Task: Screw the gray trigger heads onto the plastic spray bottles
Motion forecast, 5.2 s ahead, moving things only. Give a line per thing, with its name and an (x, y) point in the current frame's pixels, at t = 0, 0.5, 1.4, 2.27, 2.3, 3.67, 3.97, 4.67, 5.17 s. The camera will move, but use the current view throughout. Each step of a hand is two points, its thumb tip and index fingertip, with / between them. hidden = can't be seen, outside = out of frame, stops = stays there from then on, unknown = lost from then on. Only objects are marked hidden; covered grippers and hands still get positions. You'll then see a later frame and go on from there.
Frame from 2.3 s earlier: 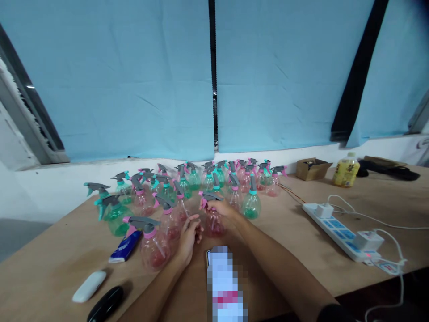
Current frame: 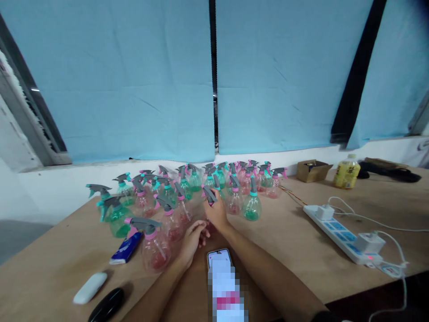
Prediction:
pink spray bottle with gray trigger: (213, 207) (205, 201) (200, 202) stops
green spray bottle with gray trigger: (218, 187) (218, 187) (218, 187) (217, 215) (217, 216) (217, 223) (216, 223) (215, 224) (215, 213)
left hand: (206, 224)/(207, 227) (206, 224)/(205, 231) (205, 224)/(209, 224) (204, 222)/(206, 216) (204, 222)/(206, 217) (206, 224)/(207, 228) stops
right hand: (207, 201)/(208, 192) (202, 202)/(206, 192) (209, 195)/(211, 188) (214, 198)/(219, 193) (214, 199)/(218, 192) (210, 206)/(207, 208) (211, 207)/(206, 208) (209, 207)/(204, 208) (215, 207)/(219, 190)

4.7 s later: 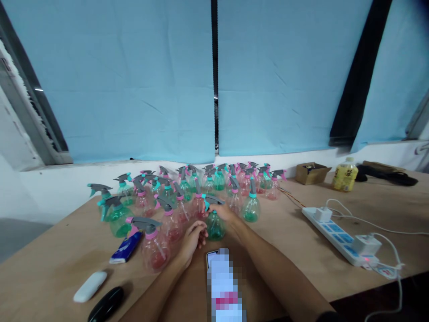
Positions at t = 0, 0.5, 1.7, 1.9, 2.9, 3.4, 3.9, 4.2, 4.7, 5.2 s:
green spray bottle with gray trigger: (215, 223) (216, 213) (223, 193) stops
pink spray bottle with gray trigger: (235, 199) (235, 199) (235, 199) (237, 192) (224, 218) (224, 223) stops
right hand: (209, 208)/(204, 209) (215, 208)/(218, 192) (231, 204)/(232, 190) (230, 202)/(230, 190) (217, 207)/(213, 197) (215, 209)/(212, 211) (215, 210)/(213, 212) (215, 211)/(210, 212) stops

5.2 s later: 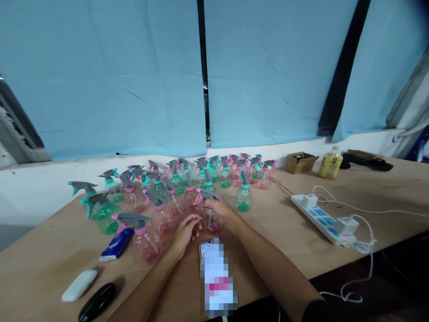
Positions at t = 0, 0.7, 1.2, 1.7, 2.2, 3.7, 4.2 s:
pink spray bottle with gray trigger: (211, 216) (221, 206) (229, 198) (228, 192) stops
green spray bottle with gray trigger: (244, 195) (244, 195) (244, 195) (244, 195) (244, 195) (217, 218) (217, 218)

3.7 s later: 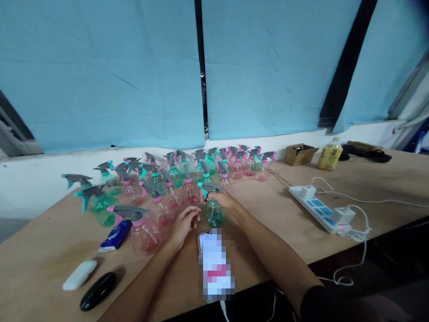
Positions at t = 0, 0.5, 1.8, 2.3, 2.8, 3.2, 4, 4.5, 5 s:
green spray bottle with gray trigger: (214, 209) (214, 210) (213, 210) (225, 202) (247, 190) (245, 186) stops
left hand: (198, 211)/(200, 212) (198, 211)/(201, 212) (199, 211)/(200, 213) (198, 211)/(200, 213) (198, 212)/(200, 213) (198, 211)/(200, 214) (203, 214)/(203, 219) (199, 218)/(198, 217) (124, 219)/(134, 207)
right hand: (207, 198)/(202, 199) (208, 198)/(203, 199) (207, 198)/(201, 197) (222, 189)/(220, 187) (245, 185)/(253, 174) (244, 183)/(253, 173) (229, 198)/(226, 195) (216, 214)/(212, 215) (217, 213)/(212, 213)

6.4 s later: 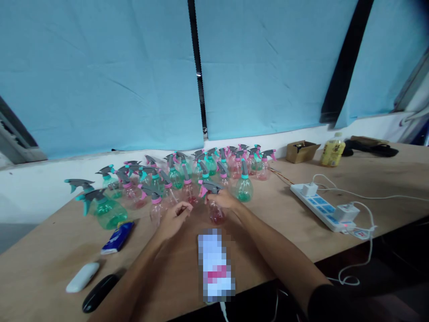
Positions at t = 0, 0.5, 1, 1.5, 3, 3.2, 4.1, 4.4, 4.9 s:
pink spray bottle with gray trigger: (215, 206) (213, 207) (213, 205) (213, 206) (189, 210) (185, 215) (139, 243) stops
pink spray bottle with gray trigger: (159, 209) (159, 209) (159, 209) (159, 209) (159, 209) (159, 209) (159, 209) (159, 209) (177, 204)
left hand: (191, 208)/(192, 211) (192, 213)/(194, 216) (193, 214)/(195, 217) (194, 215)/(195, 218) (199, 228)/(200, 236) (205, 230)/(205, 239) (192, 216)/(191, 227) (190, 214)/(192, 223) (194, 220)/(194, 227)
right hand: (209, 198)/(206, 201) (206, 199)/(203, 200) (205, 198)/(204, 201) (204, 198)/(202, 200) (188, 206)/(190, 207) (181, 215)/(184, 213) (166, 217)/(162, 221) (156, 203)/(147, 200) (177, 191)/(172, 195)

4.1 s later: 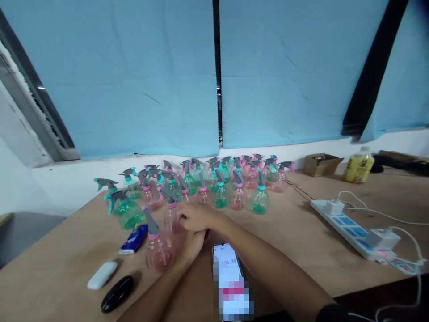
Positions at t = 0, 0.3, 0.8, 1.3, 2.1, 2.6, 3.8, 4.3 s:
pink spray bottle with gray trigger: (174, 215) (174, 215) (194, 210) (217, 206) (220, 215) stops
right hand: (185, 222)/(180, 226) (176, 207)/(168, 203) (195, 197)/(190, 200) (222, 190)/(221, 192) (215, 201)/(212, 201) (216, 203)/(209, 204) stops

